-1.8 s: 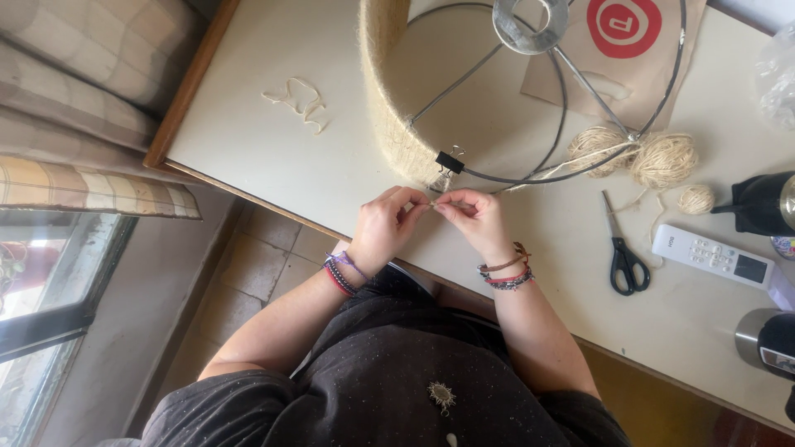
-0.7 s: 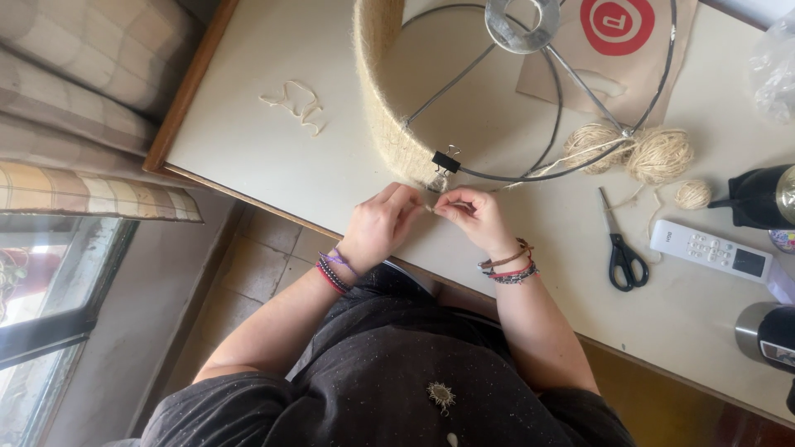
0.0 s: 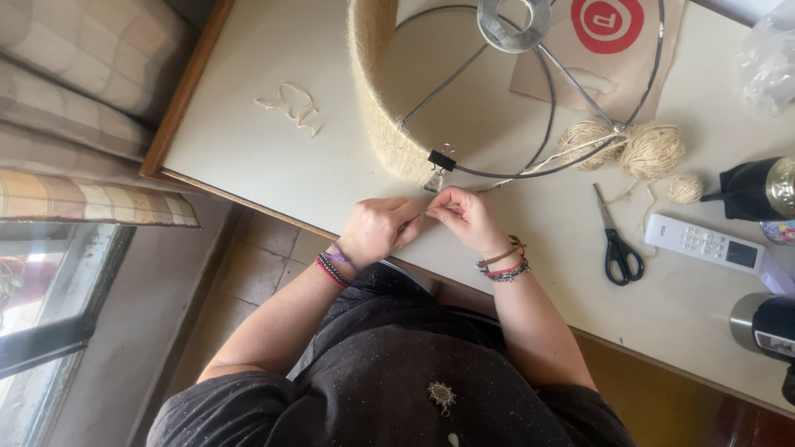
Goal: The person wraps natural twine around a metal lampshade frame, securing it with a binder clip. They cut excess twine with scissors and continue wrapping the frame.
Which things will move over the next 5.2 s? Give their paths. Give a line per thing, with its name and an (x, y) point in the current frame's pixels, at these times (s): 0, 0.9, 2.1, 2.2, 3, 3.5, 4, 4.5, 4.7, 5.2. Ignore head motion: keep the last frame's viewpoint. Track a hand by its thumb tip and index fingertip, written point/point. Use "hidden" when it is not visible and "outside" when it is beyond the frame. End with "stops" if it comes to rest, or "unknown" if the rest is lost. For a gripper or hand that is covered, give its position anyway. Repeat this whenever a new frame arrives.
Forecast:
black-handled scissors: (615, 243) (615, 243) (615, 243) (615, 243) (615, 243) (617, 244) (604, 255) (592, 269) (526, 275) (490, 263)
long strand of twine: (425, 212) (424, 212) (481, 220) (482, 218) (485, 220) (498, 241) (487, 246) (481, 235) (480, 236) (479, 244)
left hand: (423, 216)/(407, 226) (423, 219)/(406, 229) (475, 212)/(452, 229) (478, 213)/(450, 232) (474, 208)/(451, 226) (493, 235)/(484, 240) (487, 251)/(472, 257) (471, 237)/(473, 241) (471, 237)/(474, 242) (474, 245)/(471, 247)
right hand: (429, 208)/(429, 207) (429, 208)/(428, 206) (489, 212)/(506, 238) (490, 210)/(506, 239) (498, 213)/(513, 240) (625, 281)/(643, 262) (599, 284)/(623, 274) (578, 285)/(603, 276) (509, 295)/(526, 266) (471, 287)/(492, 258)

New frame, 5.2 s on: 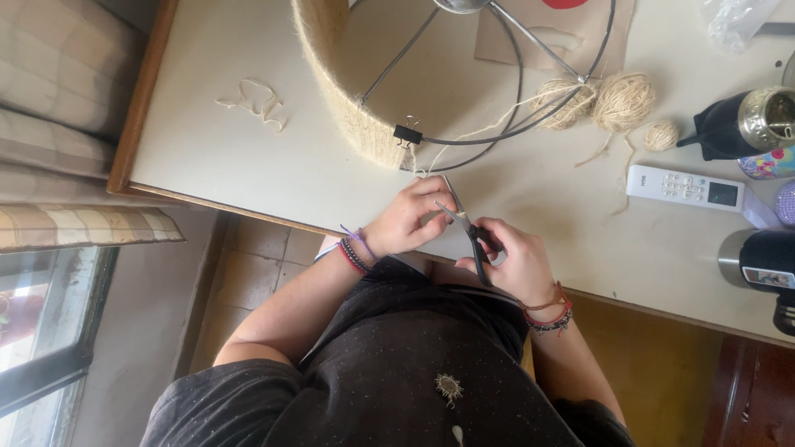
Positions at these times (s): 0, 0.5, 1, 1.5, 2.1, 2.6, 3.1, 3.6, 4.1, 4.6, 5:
metal lampshade frame partly wrapped in twine: (447, 60) (447, 60) (447, 60) (447, 60) (447, 60) (447, 60) (447, 60) (447, 60) (456, 38) (448, 31) (441, 12)
black-handled scissors: (472, 232) (473, 230) (483, 230) (588, 215) (579, 221) (550, 241) stops
black binder clip: (407, 135) (407, 135) (407, 135) (407, 135) (407, 135) (413, 130) (527, 157) (525, 183) (523, 210) (523, 210) hidden
long strand of twine: (458, 215) (455, 211) (452, 208) (462, 212) (457, 195) (404, 177) (398, 162) (399, 163) (360, 176) (404, 182) (417, 179)
left hand: (453, 216)/(452, 219) (453, 215)/(451, 221) (449, 207)/(448, 217) (458, 213)/(456, 215) (400, 213)/(396, 219) (413, 189)/(416, 166) (389, 167)/(405, 173) (385, 173)/(401, 180) (357, 196)/(379, 168) (392, 193)/(410, 197) (419, 176)/(426, 192)
right hand: (457, 259)/(475, 228) (462, 252)/(476, 228) (467, 249)/(482, 229) (588, 244)/(614, 223) (543, 158)/(533, 157) (390, 144)/(412, 107) (536, 153)/(541, 146) (505, 184)/(527, 168) (411, 170)/(412, 168) (421, 172)/(432, 187) (425, 173)/(423, 169)

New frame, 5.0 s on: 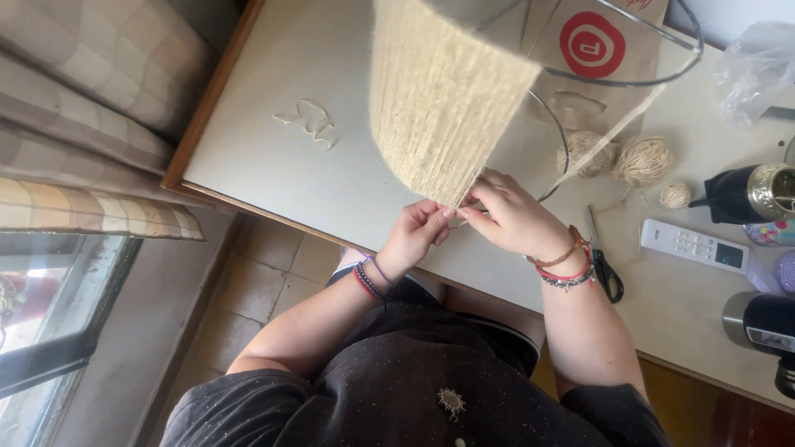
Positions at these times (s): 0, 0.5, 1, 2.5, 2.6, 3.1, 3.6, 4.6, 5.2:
metal lampshade frame partly wrapped in twine: (515, 77) (520, 81) (522, 84) (533, 113) (531, 110) (537, 117) (526, 102) (540, 76) (521, 72)
long strand of twine: (452, 211) (588, 162) (606, 164) (518, 127) (522, 122) (521, 126) (460, 280) (471, 250) (475, 225)
left hand: (455, 209)/(458, 224) (455, 193)/(456, 181) (504, 188)/(487, 157) (520, 160)/(501, 167) (515, 159)/(497, 165) (516, 165)/(498, 166) (456, 286)/(455, 294) (471, 201)/(471, 221) (454, 186)/(463, 195)
right hand: (463, 207)/(460, 203) (466, 217)/(463, 211) (477, 222)/(466, 208) (531, 195)/(529, 105) (500, 215)/(500, 187) (529, 180)/(531, 172) (540, 154)/(543, 149) (511, 268)/(498, 259) (555, 223)/(574, 221)

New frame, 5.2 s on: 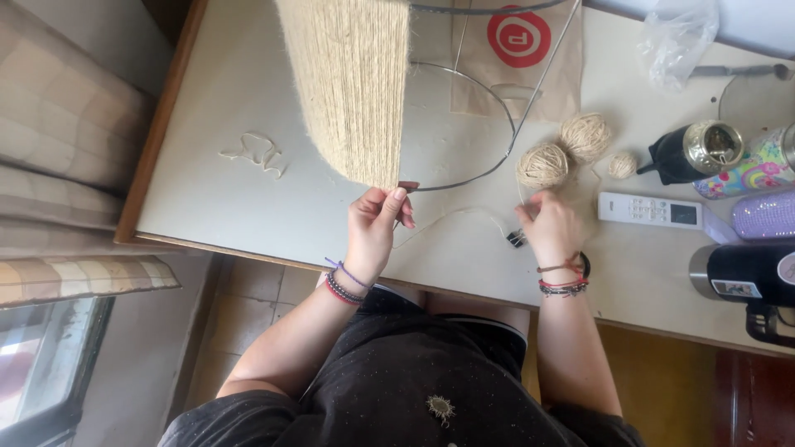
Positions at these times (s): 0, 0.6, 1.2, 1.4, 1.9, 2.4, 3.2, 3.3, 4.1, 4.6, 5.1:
metal lampshade frame partly wrapped in twine: (422, 75) (422, 74) (446, 70) (446, 72) (448, 72) (428, 73) (425, 83) (422, 82) (427, 81) (441, 79) (438, 78)
black binder clip: (515, 238) (513, 238) (544, 223) stops
ball of natural twine: (544, 166) (544, 166) (544, 166) (544, 166) (544, 166) (544, 166) (544, 166) (544, 166) (498, 212) (445, 316) (445, 316)
long strand of twine: (429, 225) (435, 249) (424, 252) (417, 250) (408, 230) (452, 154) (453, 104) (447, 100) (407, 242) (422, 207) (446, 254)
left hand: (401, 190)/(412, 198) (402, 191)/(408, 207) (423, 203)/(426, 218) (411, 203)/(411, 217) (387, 236)/(378, 232) (448, 130)/(433, 128) (449, 125)/(430, 139) (446, 126)/(429, 142) (399, 264)/(397, 273) (410, 218)/(413, 222) (400, 209)/(407, 215)
right hand: (516, 209)/(533, 204) (510, 245)/(504, 231) (436, 197)/(424, 189) (436, 195)/(431, 207) (444, 206)/(430, 216) (514, 140)/(465, 84) (474, 167)/(471, 136) (527, 171)/(535, 163) (487, 101)/(476, 81) (496, 105)/(488, 106) (518, 186)/(513, 190)

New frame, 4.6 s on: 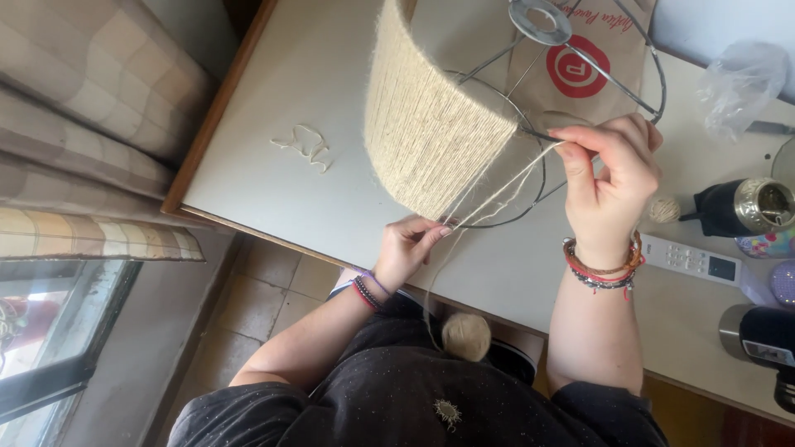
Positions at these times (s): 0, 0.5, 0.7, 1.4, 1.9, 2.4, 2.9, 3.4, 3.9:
metal lampshade frame partly wrapped in twine: (507, 102) (496, 98) (486, 94) (498, 102) (500, 106) (497, 96) (493, 97) (498, 93) (503, 90)
ball of natural twine: (466, 337) (466, 337) (466, 337) (509, 252) (485, 176) (462, 100) stops
long strand of twine: (466, 223) (480, 273) (474, 243) (481, 244) (504, 225) (528, 266) (498, 252) (557, 179) (498, 267)
left hand: (448, 231)/(448, 235) (436, 221)/(442, 227) (436, 217)/(442, 227) (445, 221)/(451, 230) (446, 228)/(449, 239) (444, 221)/(449, 233) (442, 220)/(446, 233) (440, 219)/(444, 231) (446, 217)/(452, 229)
right hand: (567, 138)/(556, 137) (571, 219)/(565, 221) (512, 279)/(522, 266) (502, 259)/(531, 234) (587, 215)/(591, 174) (528, 312)/(523, 311) (523, 254)/(528, 251) (564, 206)/(560, 213) (494, 284)/(497, 304)

